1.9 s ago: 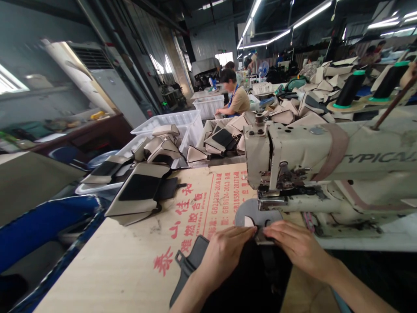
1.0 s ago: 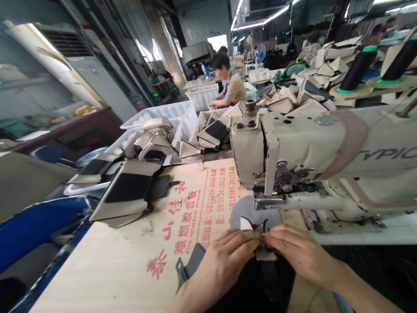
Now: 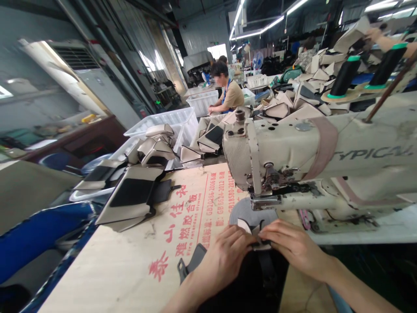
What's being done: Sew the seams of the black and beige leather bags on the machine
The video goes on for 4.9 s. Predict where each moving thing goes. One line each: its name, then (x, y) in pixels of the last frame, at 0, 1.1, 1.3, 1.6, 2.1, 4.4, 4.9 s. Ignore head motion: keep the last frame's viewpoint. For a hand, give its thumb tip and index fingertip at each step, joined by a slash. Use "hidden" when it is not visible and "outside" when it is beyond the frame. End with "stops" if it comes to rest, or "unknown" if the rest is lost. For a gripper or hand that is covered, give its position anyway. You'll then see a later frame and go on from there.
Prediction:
black and beige leather bag: (246, 278) (244, 288) (243, 289) (240, 290) (241, 287) (207, 241) (194, 234)
left hand: (249, 249)/(258, 246) (251, 245)/(257, 240) (250, 242)/(255, 240) (246, 239)/(250, 236) (249, 234)/(255, 231) unknown
right hand: (270, 247)/(258, 240) (258, 232)/(267, 238) (262, 233)/(263, 230) (267, 246)/(255, 235) (263, 235)/(258, 236) (253, 204)/(248, 204) unknown

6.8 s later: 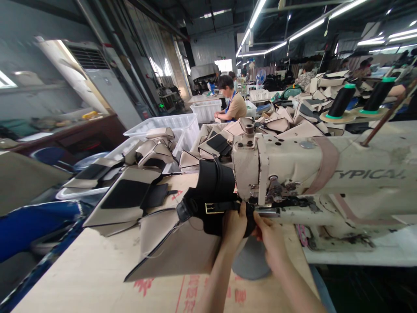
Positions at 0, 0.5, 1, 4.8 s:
black and beige leather bag: (194, 226) (194, 225) (192, 225) (151, 269)

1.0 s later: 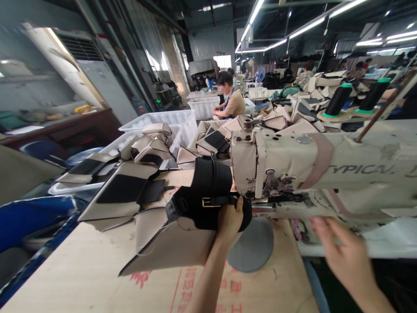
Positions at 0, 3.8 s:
black and beige leather bag: (189, 219) (149, 261)
left hand: (240, 199)/(241, 203) (189, 248)/(195, 232)
right hand: (318, 224)/(314, 219) (238, 214)/(238, 204)

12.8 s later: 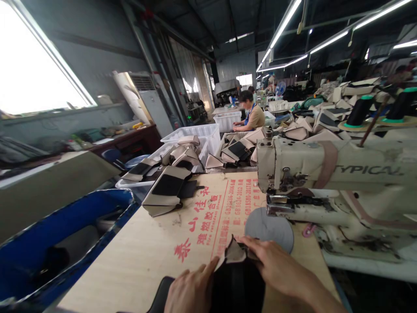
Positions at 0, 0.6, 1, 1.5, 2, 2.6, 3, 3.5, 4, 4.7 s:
black and beige leather bag: (231, 280) (264, 261) (268, 255) (268, 252) (265, 279) (274, 311) outside (282, 297) (225, 274) (227, 273)
left hand: (208, 279)/(220, 259) (250, 253)/(262, 235) (260, 235)/(266, 228) (248, 213)/(248, 224) (245, 306)/(258, 284) outside outside (254, 280)/(267, 267) (197, 236)/(190, 230) (208, 242)/(202, 223)
right hand: (256, 259)/(239, 237) (291, 247)/(269, 233) (294, 246)/(272, 234) (300, 245)/(279, 225) (306, 297)/(280, 274) outside/(298, 309) outside/(319, 306) (314, 280)/(296, 253) (298, 310)/(292, 282) outside/(268, 311)

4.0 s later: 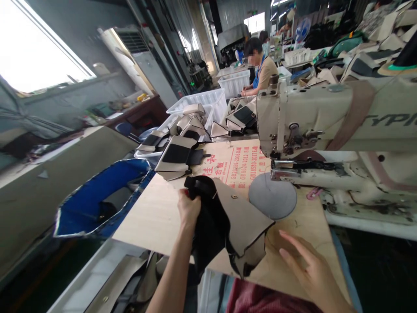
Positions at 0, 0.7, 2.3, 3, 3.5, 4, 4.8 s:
black and beige leather bag: (225, 226) (222, 227) (271, 234) (269, 234) (276, 231) (277, 230) (282, 243)
left hand: (198, 197)/(191, 192) (205, 202)/(198, 186) unknown
right hand: (285, 256)/(283, 235) (264, 258)/(258, 255) (285, 200)/(264, 193) (300, 218)/(267, 195) (277, 203)/(266, 191) (284, 216)/(272, 213) (288, 220)/(280, 223)

